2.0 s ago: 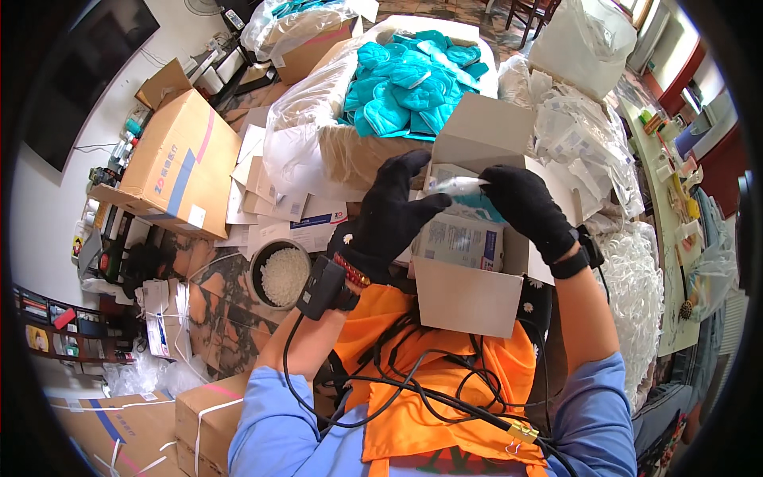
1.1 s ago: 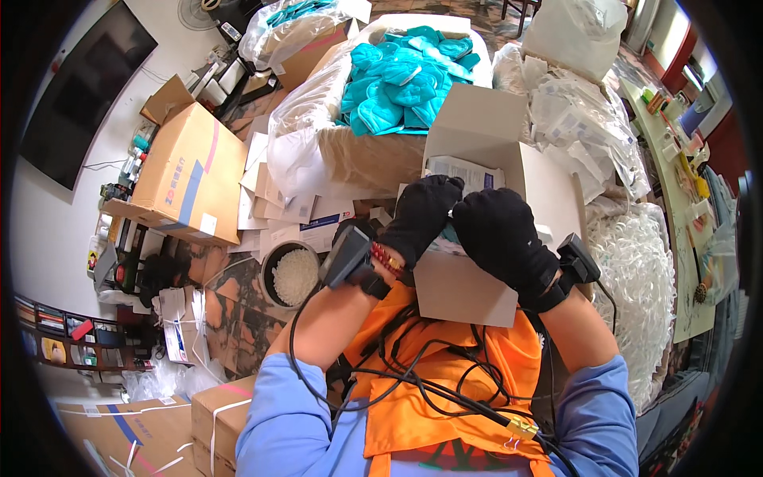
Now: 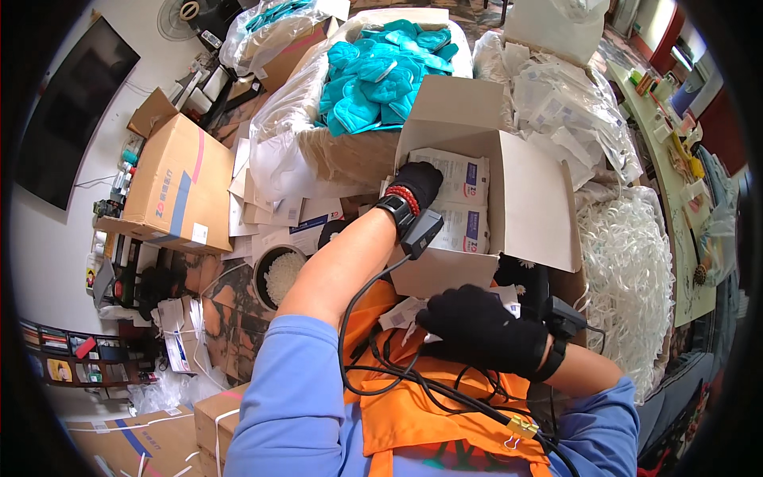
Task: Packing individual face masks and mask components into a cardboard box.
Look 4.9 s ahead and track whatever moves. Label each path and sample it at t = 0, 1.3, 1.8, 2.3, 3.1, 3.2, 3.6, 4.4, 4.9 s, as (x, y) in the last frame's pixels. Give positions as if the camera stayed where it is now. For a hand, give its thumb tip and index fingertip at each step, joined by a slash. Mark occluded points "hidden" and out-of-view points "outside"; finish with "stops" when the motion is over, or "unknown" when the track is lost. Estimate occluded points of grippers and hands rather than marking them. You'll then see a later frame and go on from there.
open white cardboard box: (459, 197) (449, 210) stops
white and clear mask wrapper: (459, 315) (480, 329) stops
white and clear mask wrapper: (447, 179) (455, 188) (430, 239) (432, 198) (442, 225) (444, 226) (435, 238) (436, 238) (462, 222)
teal folded face mask: hidden hidden hidden hidden (443, 234) (444, 234) (423, 247) (421, 236) (469, 235)
left hand: (430, 184)/(430, 180) (423, 189)/(424, 182) (416, 255)/(419, 216) (414, 204)/(416, 189) (445, 173)/(439, 173) (445, 173)/(443, 176) (435, 186)/(441, 176) (429, 175)/(415, 184) (453, 220)/(461, 187)
right hand: (432, 349)/(430, 324) (442, 289)/(445, 269) (443, 260)/(434, 223) (444, 205)/(448, 181) (445, 192)/(442, 189) (450, 192)/(448, 190) (439, 223)/(444, 223) (433, 267)/(429, 261) (470, 203)/(483, 173)

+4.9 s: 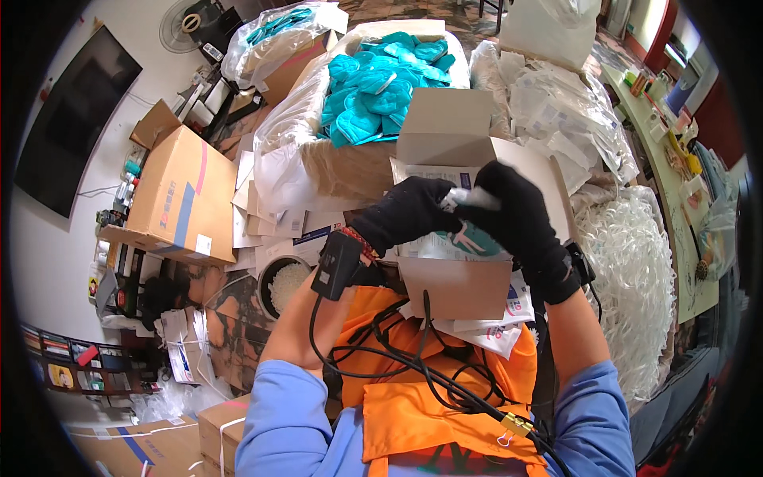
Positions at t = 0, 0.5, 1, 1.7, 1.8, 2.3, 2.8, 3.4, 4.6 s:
white and clear mask wrapper: (489, 328) (489, 328) (489, 328) (489, 328) (489, 328) (497, 317) (504, 309) (507, 295) (470, 192)
white and clear mask wrapper: (463, 227) (466, 176) (481, 173) (553, 155) (568, 136) (555, 106) stops
teal folded face mask: (470, 238) (460, 181) (462, 178) (439, 203) (438, 215) stops
teal folded face mask: hidden hidden hidden hidden hidden hidden hidden (485, 310) (467, 194)
left hand: (454, 225)/(461, 193) (442, 202)/(437, 171) (433, 203)/(427, 171) (429, 208)/(418, 187) (427, 199)/(415, 169) (470, 366)/(491, 314) (483, 340)/(490, 307) (488, 306)/(496, 278) (434, 196)/(430, 156)
right hand: (469, 207)/(481, 179) (511, 193)/(510, 190) (531, 188)/(527, 176) (605, 171)/(598, 165) (605, 172)/(608, 155) (599, 107)/(597, 108) (553, 279)/(549, 264) (568, 259)/(563, 251) (514, 173)/(514, 168)

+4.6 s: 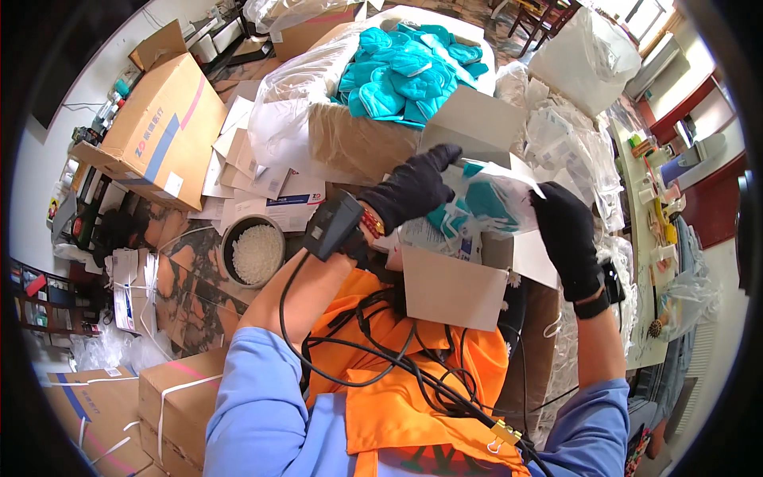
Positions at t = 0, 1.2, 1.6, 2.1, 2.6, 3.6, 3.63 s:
open white cardboard box: (465, 227) (465, 227) (465, 227) (465, 227) (465, 227) (470, 199) (469, 198)
white and clear mask wrapper: (495, 200) (533, 195) (538, 188) (539, 194) (608, 160) (587, 157) (587, 157)
teal folded face mask: (489, 200) (521, 194) (524, 188) (526, 199) (485, 168) stops
left hand: (448, 192)/(456, 152) (480, 183)/(481, 166) (480, 180)/(484, 168) (486, 209)/(495, 201) (447, 160)/(442, 143) (426, 249)/(449, 217) (426, 251)/(448, 216)
right hand: (537, 196)/(538, 190) (583, 189)/(583, 189) (583, 188)/(580, 190) (568, 197)/(562, 190) (641, 191)/(633, 188) (444, 287)/(450, 272) (445, 284)/(452, 272)

